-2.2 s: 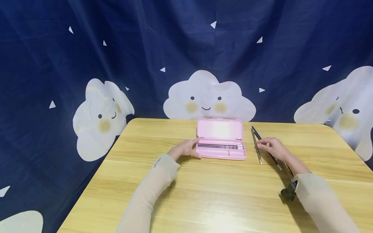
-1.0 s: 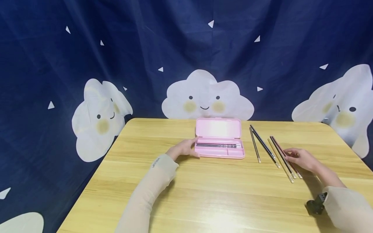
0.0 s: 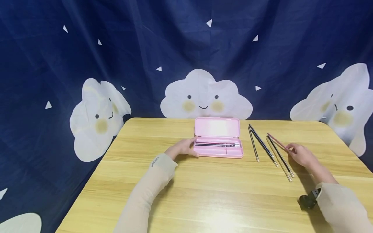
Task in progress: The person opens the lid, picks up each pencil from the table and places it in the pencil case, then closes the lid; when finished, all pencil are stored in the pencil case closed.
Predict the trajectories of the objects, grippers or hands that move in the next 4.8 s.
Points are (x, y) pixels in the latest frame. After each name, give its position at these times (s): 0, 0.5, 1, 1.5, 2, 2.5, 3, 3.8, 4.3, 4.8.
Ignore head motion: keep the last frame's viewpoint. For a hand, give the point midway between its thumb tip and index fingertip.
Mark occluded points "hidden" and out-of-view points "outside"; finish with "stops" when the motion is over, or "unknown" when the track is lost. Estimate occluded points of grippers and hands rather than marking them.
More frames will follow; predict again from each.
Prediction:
red pencil: (287, 149) (272, 141) (253, 141) (239, 141) (226, 139) (218, 139) (217, 141) stops
right hand: (288, 152) (274, 144) (255, 142) (240, 142) (227, 141) (218, 141) (217, 142) (227, 139) (247, 139) (264, 142)

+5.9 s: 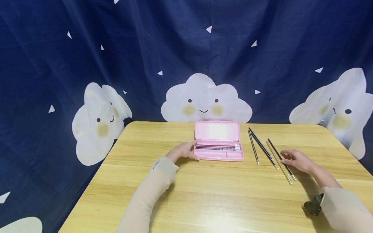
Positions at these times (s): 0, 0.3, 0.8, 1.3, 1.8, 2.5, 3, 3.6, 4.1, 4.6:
dark gray pencil: (282, 159) (285, 157) (286, 151) (261, 141) (239, 141) (222, 142) (218, 143) stops
right hand: (282, 156) (285, 156) (285, 151) (261, 141) (241, 142) (221, 143) (217, 144) (215, 144) (213, 145) (233, 142)

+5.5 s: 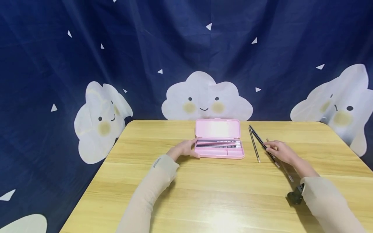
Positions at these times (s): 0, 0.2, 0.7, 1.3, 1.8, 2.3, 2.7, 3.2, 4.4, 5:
yellow pencil: (280, 162) (280, 162) (280, 162) (281, 158) (277, 148) (253, 141) (238, 143) (223, 144) (218, 144) (218, 145)
right hand: (265, 146) (269, 148) (274, 152) (277, 153) (275, 146) (251, 140) (233, 143) (219, 145) (219, 143) (239, 142)

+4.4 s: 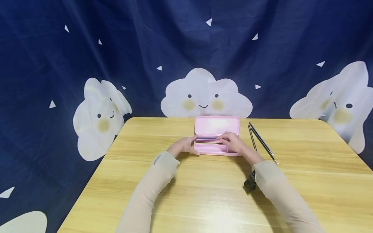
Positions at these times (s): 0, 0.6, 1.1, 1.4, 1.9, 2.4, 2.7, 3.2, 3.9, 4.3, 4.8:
dark blue pencil: (263, 140) (263, 140) (263, 140) (263, 140) (263, 140) (267, 140) (267, 139) (266, 134) (242, 136) (227, 138) (219, 138)
right hand: (218, 141) (238, 140) (253, 141) (262, 142) (265, 141) (266, 141) (264, 140) (265, 137) (245, 138) (231, 139) (221, 142)

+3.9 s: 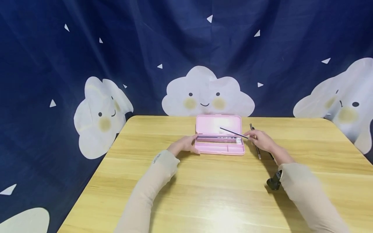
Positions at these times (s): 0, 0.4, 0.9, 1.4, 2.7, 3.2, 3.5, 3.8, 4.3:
dark blue pencil: (241, 136) (227, 137) (219, 138) stops
right hand: (246, 137) (232, 138) (222, 141) (222, 141) (234, 137) (248, 138) (257, 139) (263, 141) (265, 142)

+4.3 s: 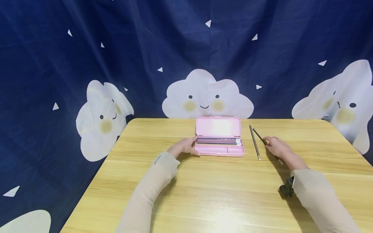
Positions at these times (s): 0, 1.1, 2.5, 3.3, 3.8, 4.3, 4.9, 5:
black pencil: (267, 145) (258, 135) (219, 139) stops
right hand: (264, 143) (259, 135) (220, 141) (218, 141) (225, 139) (240, 139) (249, 142) (250, 143)

